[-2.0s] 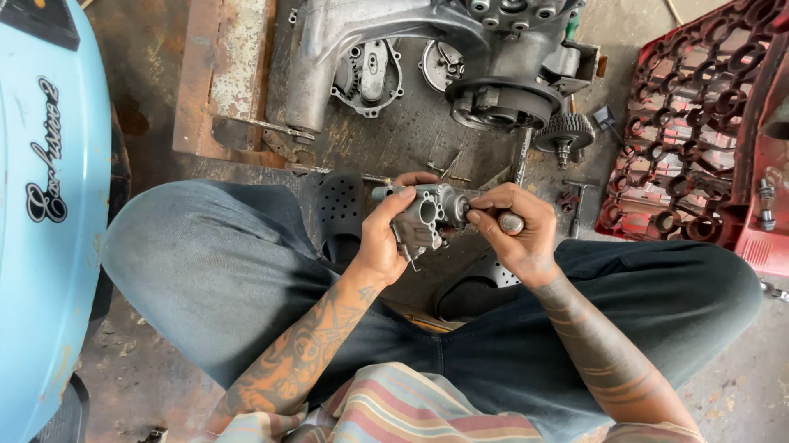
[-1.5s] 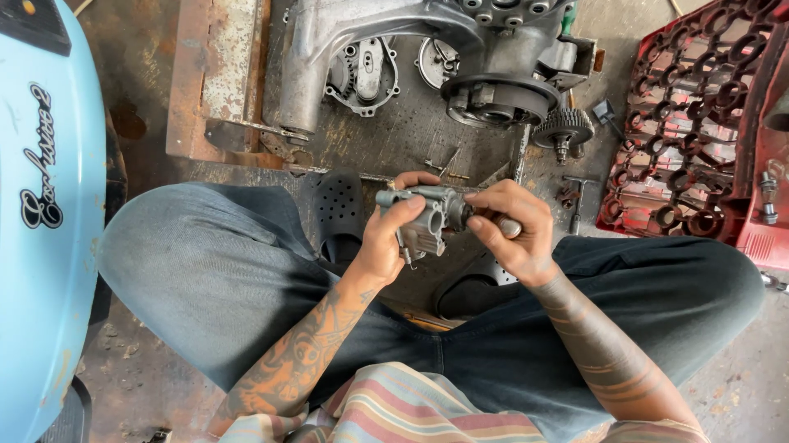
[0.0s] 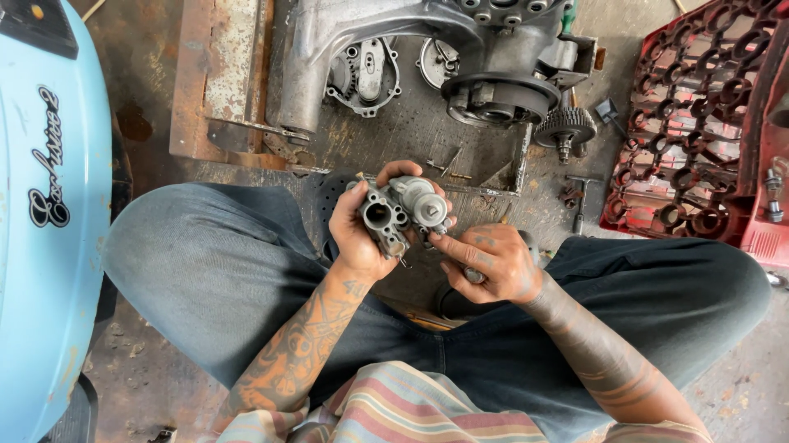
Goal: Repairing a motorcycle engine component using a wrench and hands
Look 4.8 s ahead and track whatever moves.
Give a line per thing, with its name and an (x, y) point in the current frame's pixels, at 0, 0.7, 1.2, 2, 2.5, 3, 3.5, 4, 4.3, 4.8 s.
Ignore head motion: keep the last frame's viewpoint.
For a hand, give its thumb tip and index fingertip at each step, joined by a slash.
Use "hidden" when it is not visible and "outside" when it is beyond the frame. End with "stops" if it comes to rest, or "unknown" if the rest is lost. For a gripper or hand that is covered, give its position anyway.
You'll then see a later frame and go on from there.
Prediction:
grey metal carburetor: (401, 213) (405, 189) (396, 185) (387, 177) (383, 183) (344, 170) (339, 191) (362, 211) (187, 249) hidden
wooden-handled screwdriver: (477, 269) (472, 258) (450, 260) hidden hidden outside stops
left hand: (358, 183)/(418, 169) (352, 158)/(412, 156) (341, 156)/(401, 154) (360, 163)/(382, 167) (357, 162)/(376, 176) (315, 156)/(338, 157) (295, 190)/(342, 152) (311, 228)/(357, 174) (181, 266)/(187, 198) (49, 213)/(47, 179)
right hand: (448, 260)/(435, 240) (448, 244)/(441, 204) (442, 245)/(431, 214) (439, 233)/(433, 205) (448, 229)/(443, 205) (462, 236)/(459, 212) (523, 202)/(517, 173) outside outside (564, 155)/(583, 129)

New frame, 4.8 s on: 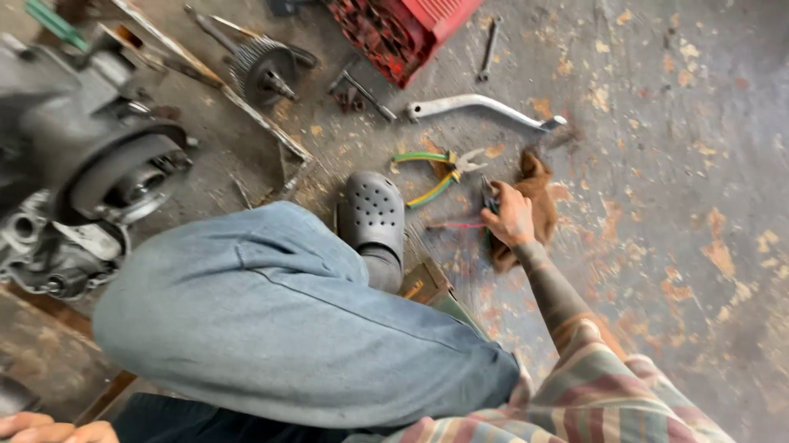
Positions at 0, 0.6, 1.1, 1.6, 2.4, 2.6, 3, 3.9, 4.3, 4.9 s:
grey metal carburetor: hidden hidden outside (66, 438) (206, 306) (191, 301) (171, 285) (185, 283) (199, 285) (277, 270)
open-ended steel wrench: (489, 49) (548, 99) (555, 139) (683, 381) (628, 356) (468, 328) (385, 336) (379, 307) (377, 298) (437, 244)
left hand: outside (35, 358)/(42, 337) outside outside/(18, 347) (169, 331)/(168, 254) (168, 325)/(158, 257) (133, 295)/(143, 228) (169, 301)/(147, 228) (187, 305)/(167, 236) (234, 266)/(268, 218)
right hand: (492, 219)/(502, 193) (534, 123)/(554, 122) (572, 145)/(570, 147) (714, 320)/(687, 314) unknown

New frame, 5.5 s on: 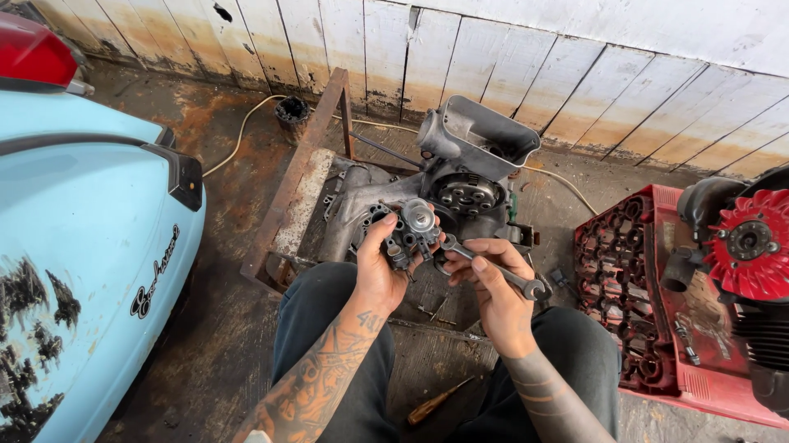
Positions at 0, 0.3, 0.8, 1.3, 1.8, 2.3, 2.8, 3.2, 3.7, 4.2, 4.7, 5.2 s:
grey metal carburetor: (407, 231) (413, 235) (442, 254) (413, 233) (415, 232) (431, 244) (412, 232) (411, 231) (417, 235) (421, 239) (414, 232) (422, 235)
open-ended steel wrench: (493, 267) (490, 269) (525, 270) (511, 264) (495, 264) (513, 262) (512, 258) (494, 262) (499, 261) (525, 254) (497, 263) (502, 265)
left hand: (394, 215)/(408, 207) (401, 224)/(398, 209) (437, 241)/(439, 226) (399, 211)/(405, 209) (404, 223)/(401, 212) (431, 233)/(424, 215) (402, 214)/(408, 210) (399, 222)/(394, 211) (410, 223)/(401, 210) (412, 222)/(413, 215) (404, 221)/(400, 207) (413, 224)/(404, 208)
right hand: (480, 259)/(471, 246) (479, 263)/(471, 249) (542, 232)/(504, 265) (495, 254)/(487, 245) (480, 254)/(477, 245) (502, 238)/(488, 243) (493, 248)/(486, 238) (476, 252)/(471, 243) (482, 250)/(474, 246) (518, 235)/(501, 242) (482, 249)/(474, 244) (486, 250)/(480, 245)

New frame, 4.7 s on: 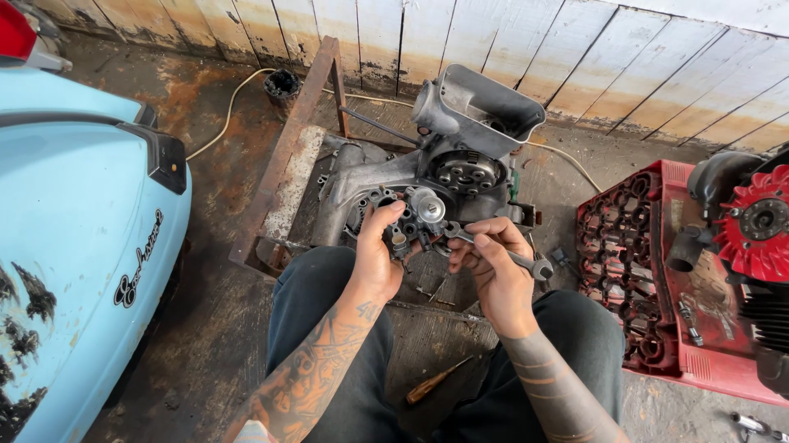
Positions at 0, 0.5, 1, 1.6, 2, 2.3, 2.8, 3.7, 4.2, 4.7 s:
grey metal carburetor: (412, 218) (420, 221) (424, 220) (410, 214) (415, 219) (433, 226) (407, 212) (437, 227) (405, 211) (415, 214)
open-ended steel wrench: (498, 250) (503, 252) (523, 242) (496, 249) (507, 248) (531, 246) (497, 245) (532, 245) (518, 242) (503, 248)
left hand: (400, 206)/(396, 191) (410, 210)/(401, 192) (417, 210)/(410, 193) (404, 209)/(372, 189) (416, 212)/(395, 191) (432, 219)/(419, 201) (399, 203)/(385, 189) (434, 219)/(422, 199) (400, 201)/(384, 188) (417, 210)/(390, 192)
right hand: (483, 235)/(474, 231) (487, 237)/(480, 232) (508, 233)/(499, 231) (483, 236)/(479, 229) (490, 235)/(487, 232) (510, 242)/(506, 237) (483, 233)/(479, 226) (507, 242)/(508, 238) (498, 229)/(497, 222) (484, 234)/(485, 225)

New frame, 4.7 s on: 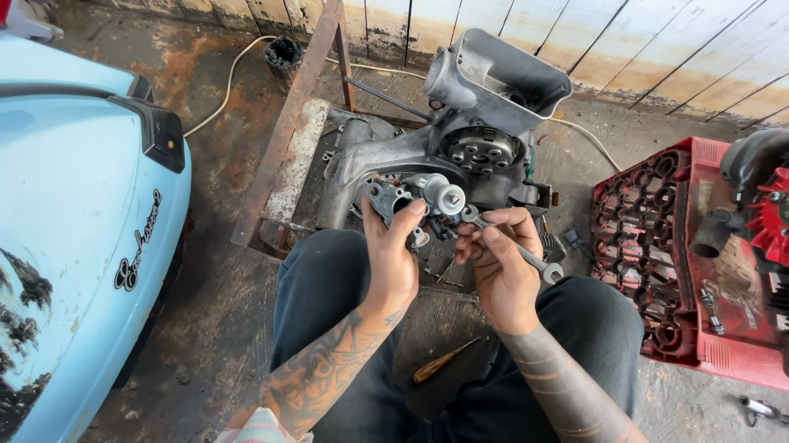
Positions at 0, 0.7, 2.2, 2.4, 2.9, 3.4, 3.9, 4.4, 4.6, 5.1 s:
grey metal carburetor: (418, 207) (421, 208) (416, 208) (415, 205) (422, 207) (425, 210) (437, 216) (420, 206) stops
open-ended steel wrench: (512, 244) (552, 233) (530, 239) (512, 246) (515, 248) (524, 245) (550, 244) (529, 239) (520, 241) (515, 248)
left hand: (420, 203)/(391, 183) (417, 200)/(399, 182) (415, 201)/(397, 182) (415, 201)/(389, 179) (437, 209)/(393, 178) (446, 218)/(395, 177) (438, 218)/(417, 192) (424, 205)/(392, 182) (423, 204)/(386, 181) (448, 218)/(391, 181)
right hand: (492, 229)/(493, 219) (529, 221)/(526, 213) (508, 228)/(504, 220) (494, 232)/(490, 223) (501, 227)/(496, 219) (508, 226)/(505, 220) (521, 242)/(517, 235) (509, 225)/(504, 216) (502, 225)/(499, 215) (501, 229)/(497, 218)

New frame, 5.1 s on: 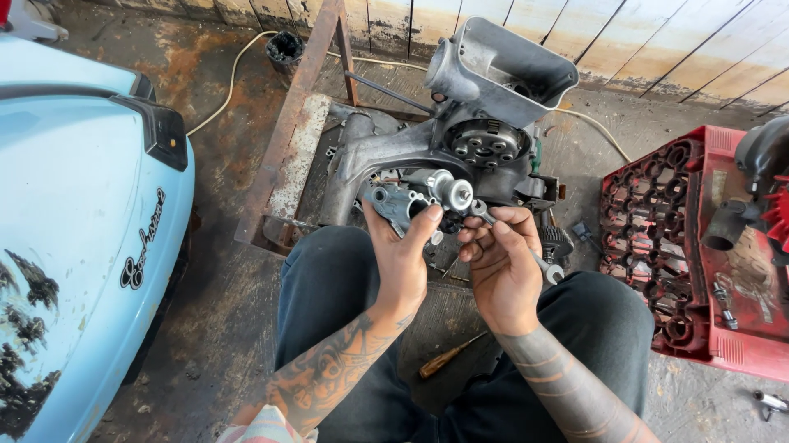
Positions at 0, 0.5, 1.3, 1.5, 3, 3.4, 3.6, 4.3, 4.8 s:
grey metal carburetor: (420, 204) (429, 210) (407, 198) (405, 198) (402, 196) (403, 198) (405, 199) (428, 204) (418, 201)
open-ended steel wrench: (517, 242) (559, 235) (536, 228) (524, 229) (469, 249) (470, 249) (472, 251) (505, 237) (486, 259)
left hand: (447, 213)/(390, 177) (431, 208)/(406, 182) (401, 196)/(366, 176) (402, 194)/(366, 172) (397, 194)/(364, 169) (399, 199)/(370, 169) (400, 199)/(372, 171) (435, 205)/(412, 179) (421, 198)/(397, 172)
right hand: (502, 224)/(498, 212) (529, 231)/(528, 225) (501, 205)/(511, 203) (501, 204)/(503, 193) (474, 239)/(472, 211) (472, 240)/(464, 212) (474, 240)/(466, 215) (497, 223)/(475, 211) (482, 245)/(474, 237)

